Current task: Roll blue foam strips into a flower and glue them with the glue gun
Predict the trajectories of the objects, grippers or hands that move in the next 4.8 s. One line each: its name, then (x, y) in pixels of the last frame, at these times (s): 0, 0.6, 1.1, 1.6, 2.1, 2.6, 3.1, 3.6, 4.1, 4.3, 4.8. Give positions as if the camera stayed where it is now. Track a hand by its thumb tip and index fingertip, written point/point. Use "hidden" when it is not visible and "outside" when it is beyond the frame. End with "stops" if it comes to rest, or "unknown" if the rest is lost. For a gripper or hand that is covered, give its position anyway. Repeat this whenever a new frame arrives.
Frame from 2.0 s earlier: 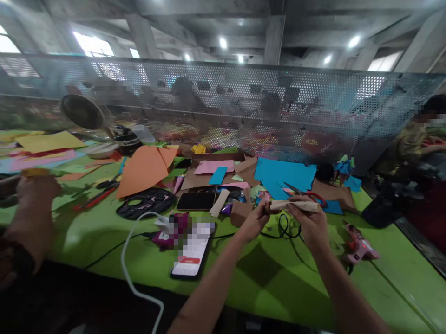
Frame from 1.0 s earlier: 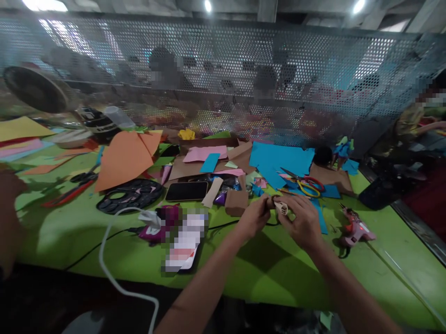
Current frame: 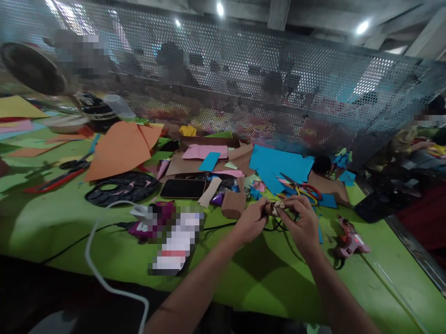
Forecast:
rolled brown cardboard tube: (274, 208) (269, 206) (270, 209) (270, 209) (270, 207) (270, 209) (274, 212) (277, 215) (277, 217) (277, 217) (269, 205)
left hand: (265, 216)/(270, 213) (268, 213)/(266, 210) (270, 212)/(271, 208) (270, 215)/(270, 210) (271, 215)/(269, 213) (270, 214)/(270, 212) (271, 218)/(272, 214) (273, 223)/(273, 221) (269, 228)/(271, 225) (279, 228)/(272, 224) (276, 213)/(273, 207)
right hand: (280, 207)/(282, 209) (272, 214)/(271, 207) (276, 209)/(276, 208) (276, 210)/(273, 212) (278, 209)/(274, 205) (278, 210)/(275, 207) (280, 211)/(283, 213) (277, 215)/(279, 213) (273, 221)/(279, 220) (274, 218)/(280, 217) (283, 208)/(281, 203)

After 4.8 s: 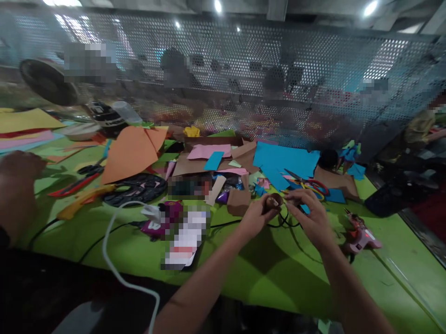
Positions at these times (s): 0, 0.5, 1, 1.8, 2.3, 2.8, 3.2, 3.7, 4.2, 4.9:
rolled brown cardboard tube: (273, 201) (273, 203) (271, 201) (270, 204) (273, 207) (238, 186) (242, 187) (255, 196) (251, 194) (260, 200)
small blue foam strip: (259, 190) (259, 190) (259, 190) (259, 190) (259, 190) (261, 189) (267, 180) (271, 188) (264, 188) (270, 193)
left hand: (281, 209)/(277, 203) (281, 215)/(278, 202) (281, 211)/(278, 198) (278, 214)/(276, 200) (282, 220)/(280, 208) (253, 185)/(246, 185) (260, 189)/(251, 190) (274, 204)/(266, 197) (271, 198)/(261, 198) (267, 206)/(266, 196)
right hand: (287, 203)/(285, 199) (277, 212)/(274, 204) (281, 209)/(278, 198) (278, 213)/(273, 203) (274, 216)/(272, 209) (263, 194)/(266, 182) (267, 187)/(271, 187) (271, 202)/(272, 201) (276, 199)/(279, 188) (272, 204)/(270, 193)

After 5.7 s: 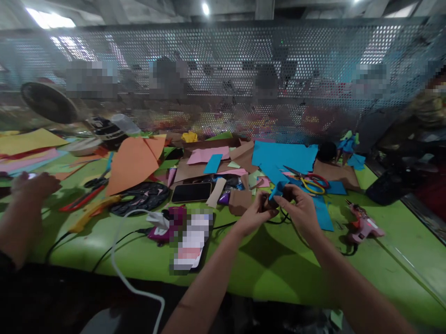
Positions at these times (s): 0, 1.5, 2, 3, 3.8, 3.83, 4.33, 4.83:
small blue foam strip: (277, 192) (273, 199) (268, 195) (268, 197) (267, 198) (267, 198) (267, 196) (265, 194)
left hand: (280, 213)/(272, 199) (270, 196)/(270, 204) (264, 191)/(265, 204) (267, 193)/(268, 202) (265, 192)/(269, 201) (265, 193)/(269, 200) (264, 194)/(267, 202) (261, 192)/(266, 196)
right hand: (276, 196)/(277, 191) (268, 204)/(274, 207) (272, 204)/(268, 203) (270, 206)/(269, 207) (276, 203)/(270, 203) (277, 203)/(270, 202) (275, 203)/(268, 204) (275, 202)/(269, 200)

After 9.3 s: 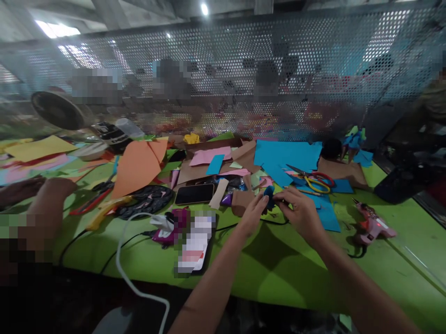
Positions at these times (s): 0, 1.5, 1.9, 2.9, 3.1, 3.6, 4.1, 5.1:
rolled brown cardboard tube: (268, 204) (279, 202) (279, 202) stops
small blue foam strip: (269, 195) (277, 207) (275, 206) (275, 209) (275, 209) (275, 209) (275, 207) (275, 206)
right hand: (278, 201)/(270, 201) (289, 207)/(279, 203) (288, 207)/(278, 203) (284, 206)/(274, 204) stops

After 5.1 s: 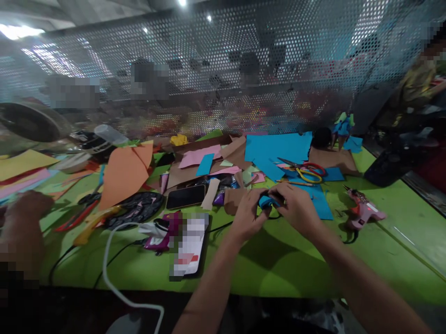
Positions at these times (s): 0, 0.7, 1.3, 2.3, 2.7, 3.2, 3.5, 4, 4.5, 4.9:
rolled brown cardboard tube: (273, 199) (274, 201) (274, 200) (255, 197) (264, 196) (271, 198) (272, 200) (269, 198) (269, 203) (269, 205)
small blue foam strip: (266, 201) (269, 207) (266, 202) (257, 194) (261, 201) (266, 202) (267, 204) (266, 203) (267, 197) (269, 200)
left hand: (269, 207)/(270, 193) (270, 212)/(272, 196) (268, 208)/(270, 195) (259, 197)/(261, 191) (261, 205)/(264, 191) (268, 206)/(269, 194) (268, 207)/(269, 196) (264, 208)/(264, 192) (267, 200)/(267, 195) (262, 196)/(272, 192)
right hand: (274, 198)/(270, 197) (272, 196)/(272, 200) (272, 195)/(270, 197) (273, 190)/(270, 190) (267, 194)/(270, 198) (271, 195)/(269, 197) (272, 195)/(270, 199) (276, 198)/(271, 194) (275, 199)/(276, 204) (278, 202)/(279, 204)

